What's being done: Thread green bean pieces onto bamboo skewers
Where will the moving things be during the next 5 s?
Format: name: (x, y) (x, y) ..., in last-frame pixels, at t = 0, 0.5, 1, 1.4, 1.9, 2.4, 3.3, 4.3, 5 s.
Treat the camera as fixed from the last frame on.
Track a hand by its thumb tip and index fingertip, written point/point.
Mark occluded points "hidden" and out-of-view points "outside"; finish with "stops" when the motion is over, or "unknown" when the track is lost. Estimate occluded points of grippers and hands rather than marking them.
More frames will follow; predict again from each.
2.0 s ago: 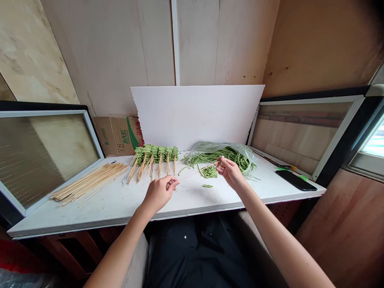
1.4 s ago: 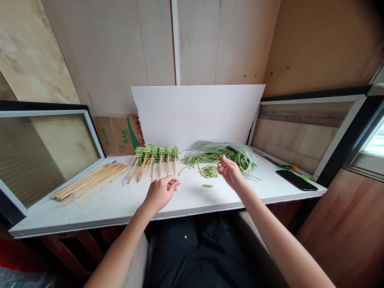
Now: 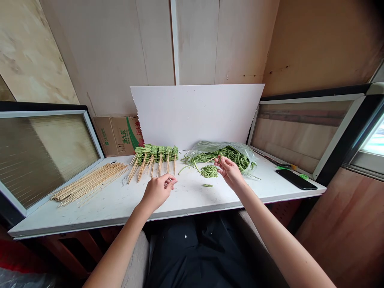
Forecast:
bamboo skewer: (188, 171) (189, 173) (189, 173) (189, 173) (189, 173) (189, 170) (185, 174) (178, 166) (181, 169)
green bean piece: (196, 166) (197, 168) (197, 168) (197, 168) (195, 170) (194, 166) (196, 171) (187, 158) (189, 161)
green bean piece: (220, 158) (219, 158) (218, 158) (218, 159) (215, 160) (217, 155) (200, 167) (190, 157) (191, 161)
green bean piece: (207, 186) (207, 186) (207, 186) (207, 186) (207, 186) (207, 186) (207, 186) (207, 186) (214, 168)
left hand: (175, 181)/(176, 183) (176, 181)/(176, 184) (176, 182)/(176, 184) (174, 182)/(174, 185) (170, 181)/(172, 184) (168, 177)/(170, 181) (169, 179)/(172, 184) (167, 175)/(169, 176) (167, 177)/(169, 178)
right hand: (221, 158)/(218, 158) (220, 158)/(216, 159) (220, 159)/(216, 159) (219, 159)/(217, 159) (216, 160)/(213, 160) (218, 157)/(215, 156) (203, 169)/(200, 169) (205, 180)/(208, 184) (211, 168)/(210, 167)

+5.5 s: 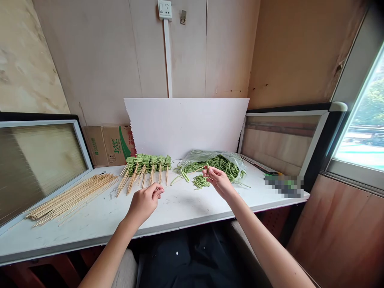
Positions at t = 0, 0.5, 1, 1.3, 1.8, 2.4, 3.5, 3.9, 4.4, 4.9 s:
green bean piece: (207, 169) (207, 169) (207, 170) (207, 169) (206, 169) (207, 167) (196, 172) (194, 175) (190, 178) (186, 176)
left hand: (160, 190)/(161, 192) (161, 191)/(162, 193) (161, 191)/(162, 194) (160, 192)/(162, 194) (159, 191)/(161, 194) (149, 189)/(155, 192) (150, 192)/(158, 192) (153, 192)/(158, 195) (156, 191)/(160, 194) (157, 190)/(159, 192)
right hand: (209, 168)/(204, 168) (208, 169)/(204, 170) (208, 169)/(204, 170) (208, 169)/(205, 170) (206, 169)/(204, 171) (207, 168)/(205, 171) (198, 175)/(197, 175) (195, 178)/(195, 178) (192, 180)/(190, 180) (202, 188)/(199, 188)

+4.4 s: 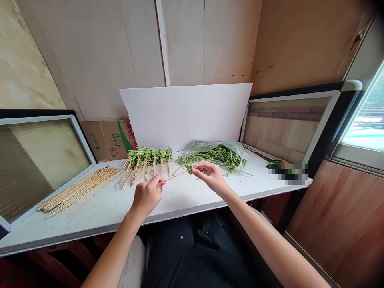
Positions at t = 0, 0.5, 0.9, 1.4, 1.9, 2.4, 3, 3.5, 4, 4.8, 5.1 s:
green bean piece: hidden hidden hidden (206, 178) (209, 161) (209, 160) stops
right hand: (193, 170)/(192, 170) (204, 178)/(201, 178) (203, 178)/(202, 179) (208, 179)/(205, 180) (210, 162)/(206, 163) stops

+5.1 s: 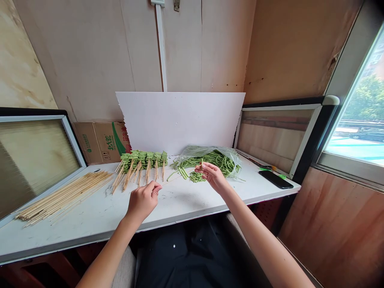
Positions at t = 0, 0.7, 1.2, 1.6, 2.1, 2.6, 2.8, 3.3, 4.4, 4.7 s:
green bean piece: (202, 163) (200, 164) (197, 167) (196, 168) (196, 168) (195, 169) (195, 169) (195, 169) (193, 171) (196, 167)
left hand: (157, 187)/(158, 189) (161, 189)/(161, 192) (161, 190)/(162, 193) (162, 191)/(163, 194) (163, 192)/(163, 194) stops
right hand: (203, 165)/(200, 165) (201, 167)/(199, 166) (199, 168)/(196, 167) (199, 168)/(197, 168) (199, 168)/(196, 168) (198, 170)/(195, 169) (198, 170)/(195, 170) (197, 170)/(194, 170) (195, 172)/(192, 173) (198, 169)/(195, 169)

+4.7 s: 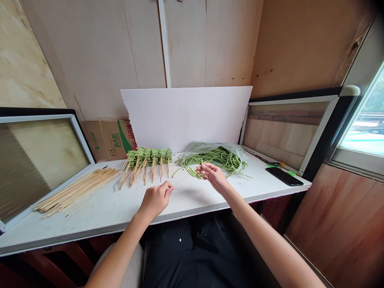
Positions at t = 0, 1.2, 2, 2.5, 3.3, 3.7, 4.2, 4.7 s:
green bean piece: (201, 164) (208, 160) (207, 160) (207, 160) (206, 161) stops
right hand: (203, 165)/(200, 166) (209, 161)/(206, 160) (209, 161)/(206, 161) (209, 161)/(206, 161) (208, 162)/(205, 162) stops

